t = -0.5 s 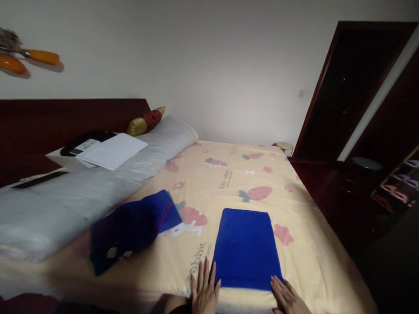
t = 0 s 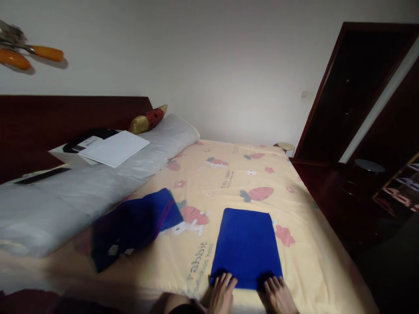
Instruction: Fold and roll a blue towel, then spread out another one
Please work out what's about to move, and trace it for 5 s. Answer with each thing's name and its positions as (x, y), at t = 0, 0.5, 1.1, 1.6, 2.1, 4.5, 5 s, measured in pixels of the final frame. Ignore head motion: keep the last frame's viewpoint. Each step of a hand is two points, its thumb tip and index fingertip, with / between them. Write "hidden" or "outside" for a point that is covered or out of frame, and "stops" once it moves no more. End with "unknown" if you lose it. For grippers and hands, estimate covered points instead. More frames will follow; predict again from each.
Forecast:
left hand: (227, 295)/(237, 280) (223, 279)/(227, 276) (223, 272)/(229, 260) (224, 267)/(225, 265) (238, 282)/(244, 272) (227, 268)/(232, 255) unknown
right hand: (266, 295)/(263, 286) (276, 283)/(271, 277) (254, 278)/(252, 267) (261, 280)/(259, 276) (259, 279)/(251, 270) (261, 272)/(260, 259) unknown

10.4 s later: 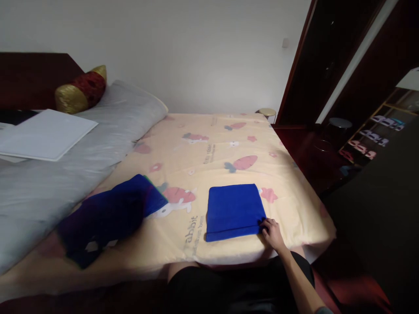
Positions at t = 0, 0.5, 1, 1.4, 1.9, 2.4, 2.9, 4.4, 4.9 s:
right hand: (265, 229)/(260, 228) (265, 230)/(260, 227) (239, 240)/(233, 228) (257, 227)/(253, 218) (249, 223)/(246, 214) (255, 239)/(248, 230) (255, 230)/(250, 225) (253, 235)/(249, 225) (254, 224)/(249, 220)

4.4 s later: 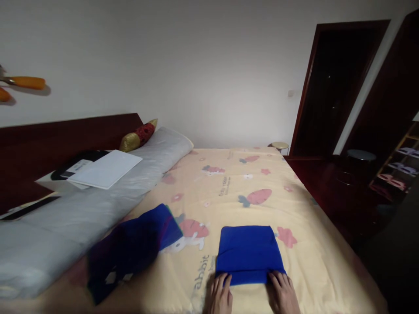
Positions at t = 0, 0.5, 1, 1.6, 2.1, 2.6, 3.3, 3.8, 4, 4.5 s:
left hand: (225, 293)/(232, 276) (224, 275)/(231, 265) (238, 272)/(244, 259) (234, 267)/(237, 256) (239, 266)/(241, 256) (241, 271)/(245, 260) (228, 281)/(239, 266) (230, 272)/(235, 256) (236, 273)/(240, 258) (227, 265)/(231, 255)
right hand: (273, 290)/(267, 275) (273, 274)/(267, 267) (256, 270)/(253, 259) (259, 263)/(256, 255) (253, 262)/(251, 253) (248, 267)/(245, 254) (267, 275)/(263, 265) (269, 271)/(262, 259) (263, 271)/(256, 261) (267, 263)/(263, 254)

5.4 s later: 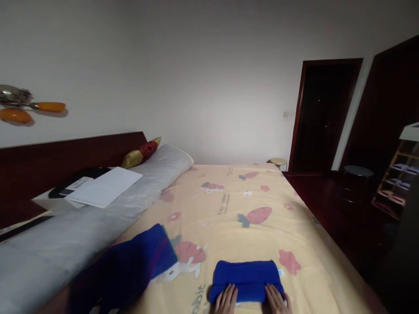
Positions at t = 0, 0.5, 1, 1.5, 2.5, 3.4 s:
blue towel: (246, 282) (245, 283) (244, 283) (245, 282) (244, 290) (243, 291)
left hand: (225, 304)/(238, 289) (237, 296)/(241, 281) (225, 287)/(223, 273) (219, 303)/(234, 284) (240, 304)/(247, 279) (215, 313)/(226, 281)
right hand: (270, 304)/(263, 289) (257, 298)/(252, 283) (268, 290)/(263, 279) (276, 298)/(267, 283) (251, 296)/(244, 281) (272, 298)/(262, 278)

